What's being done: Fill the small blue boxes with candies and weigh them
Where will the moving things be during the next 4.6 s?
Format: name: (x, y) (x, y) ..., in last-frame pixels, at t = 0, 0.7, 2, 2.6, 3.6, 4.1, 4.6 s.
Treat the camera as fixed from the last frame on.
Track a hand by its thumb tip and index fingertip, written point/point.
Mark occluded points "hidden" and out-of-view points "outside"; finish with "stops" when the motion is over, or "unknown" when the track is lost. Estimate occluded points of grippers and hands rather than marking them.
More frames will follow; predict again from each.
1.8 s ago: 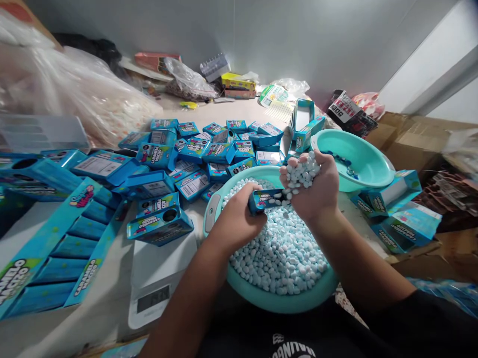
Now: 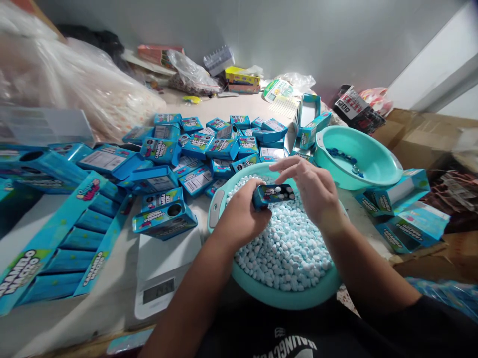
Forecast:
right hand: (300, 160)/(278, 181) (284, 195)/(274, 190) (279, 215)/(275, 213) (293, 175)/(288, 164) (303, 175)/(295, 184) (275, 189)/(277, 186) (285, 180)/(282, 186)

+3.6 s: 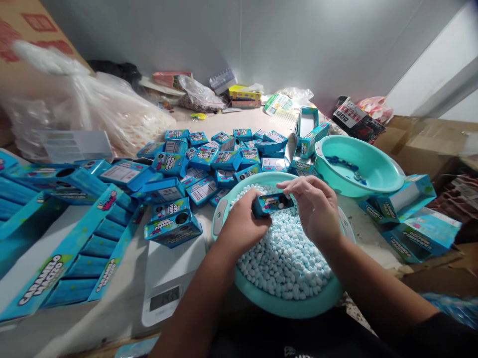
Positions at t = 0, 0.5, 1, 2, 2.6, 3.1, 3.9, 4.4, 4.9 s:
small blue candy box: (273, 204) (268, 203) (269, 203) (266, 199) (268, 203) (267, 202) (261, 198) (263, 203) (267, 200)
left hand: (267, 218)/(267, 207) (268, 217)/(266, 204) (268, 217)/(266, 204) (268, 212)/(263, 195) (269, 214)/(267, 200) (270, 214)/(267, 199) (266, 208)/(258, 194) (274, 206)/(262, 188) (277, 207)/(264, 186)
right hand: (298, 184)/(292, 192) (274, 197)/(277, 195) (283, 188)/(281, 194) (279, 218)/(277, 218) (283, 191)/(279, 186) (280, 196)/(279, 187) (281, 226)/(272, 213) unknown

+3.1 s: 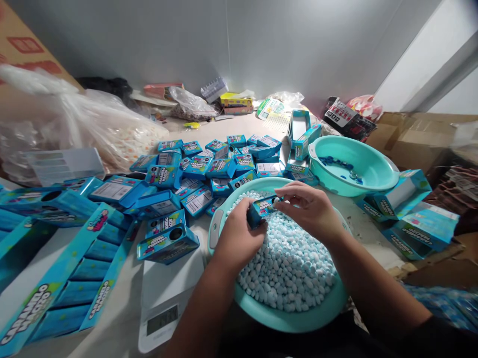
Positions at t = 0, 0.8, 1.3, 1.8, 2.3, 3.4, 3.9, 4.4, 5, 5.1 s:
small blue candy box: (264, 209) (257, 205) (259, 211) (262, 208) (268, 211) (264, 207) (343, 193) (363, 220) stops
small blue candy box: (242, 180) (242, 180) (242, 180) (242, 180) (242, 180) (242, 180) (242, 180) (242, 172) (243, 163) (240, 157)
left hand: (266, 222)/(263, 206) (262, 217)/(253, 203) (269, 215)/(256, 197) (272, 216)/(258, 195) (275, 220)/(267, 205) (276, 217)/(265, 202) (282, 232)/(278, 207) (252, 177)/(245, 175) (253, 167)/(239, 166) (248, 155)/(232, 154)
right hand: (275, 204)/(273, 194) (279, 232)/(269, 219) unknown

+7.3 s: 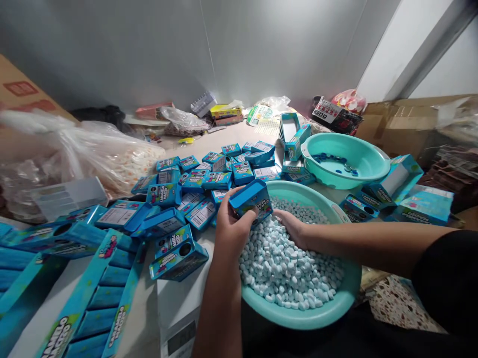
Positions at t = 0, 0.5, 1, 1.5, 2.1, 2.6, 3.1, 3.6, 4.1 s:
small blue candy box: (251, 203) (265, 204) (263, 198) (258, 203) (269, 211) (272, 212) stops
handful of pale blue candies: hidden hidden (278, 215) (282, 199) (298, 169) (295, 177) stops
left hand: (257, 209)/(242, 189) (257, 202)/(237, 187) (267, 211)/(244, 190) (257, 218)/(254, 195) (266, 227)/(267, 206) stops
right hand: (265, 208)/(254, 222) (269, 201)/(256, 210) (274, 194)/(271, 197) (283, 184)/(279, 186) (298, 155)/(296, 153) (297, 159)/(291, 161) stops

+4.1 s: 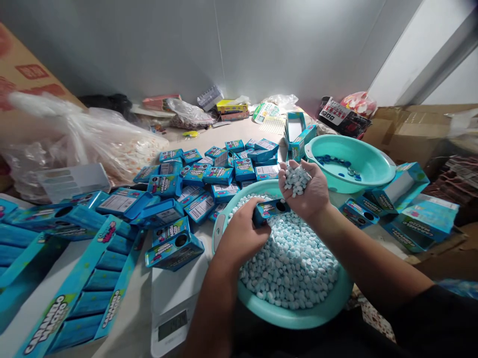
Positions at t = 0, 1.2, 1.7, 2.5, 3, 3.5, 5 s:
small blue candy box: (272, 211) (272, 212) (272, 211) (271, 210) (269, 210) (266, 209) (250, 202)
handful of pale blue candies: (297, 180) (296, 180) (297, 180) (297, 180) (291, 184) (282, 183) hidden
left hand: (266, 225)/(267, 202) (266, 226)/(272, 209) (266, 226)/(271, 209) (265, 224)/(266, 202) (265, 225)/(268, 206) (262, 222)/(264, 207) (255, 212)/(248, 196)
right hand: (300, 161)/(294, 162) (300, 162)/(295, 165) (301, 162)/(299, 167) (301, 159)/(294, 166) (292, 162)/(286, 167) (295, 157)/(275, 170) (262, 185)/(260, 192)

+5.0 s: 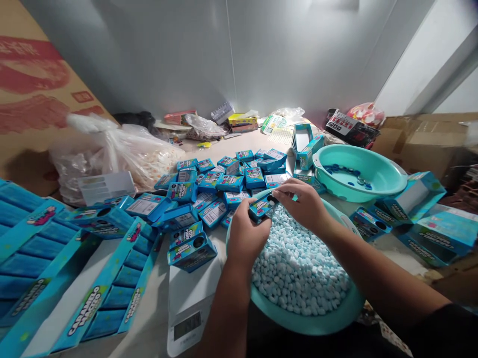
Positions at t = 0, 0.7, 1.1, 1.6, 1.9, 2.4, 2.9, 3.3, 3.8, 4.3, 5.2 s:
small blue candy box: (262, 208) (261, 208) (261, 207) (263, 207) (252, 201) (256, 202) (265, 206) (273, 211) stops
left hand: (267, 217)/(260, 202) (267, 217)/(261, 201) (266, 216)/(260, 202) (267, 218)/(261, 202) (262, 209)/(249, 197) (264, 211)/(253, 198) (269, 216)/(262, 202) (277, 223)/(272, 207) stops
right hand: (274, 191)/(271, 198) (273, 197)/(264, 201) (271, 198)/(266, 199) (277, 190)/(273, 186) (274, 221)/(269, 211) (280, 246)/(276, 232) (279, 200)/(275, 199) (276, 191)/(275, 186) (274, 192)/(272, 186) (273, 196)/(271, 191) (291, 184)/(282, 193)

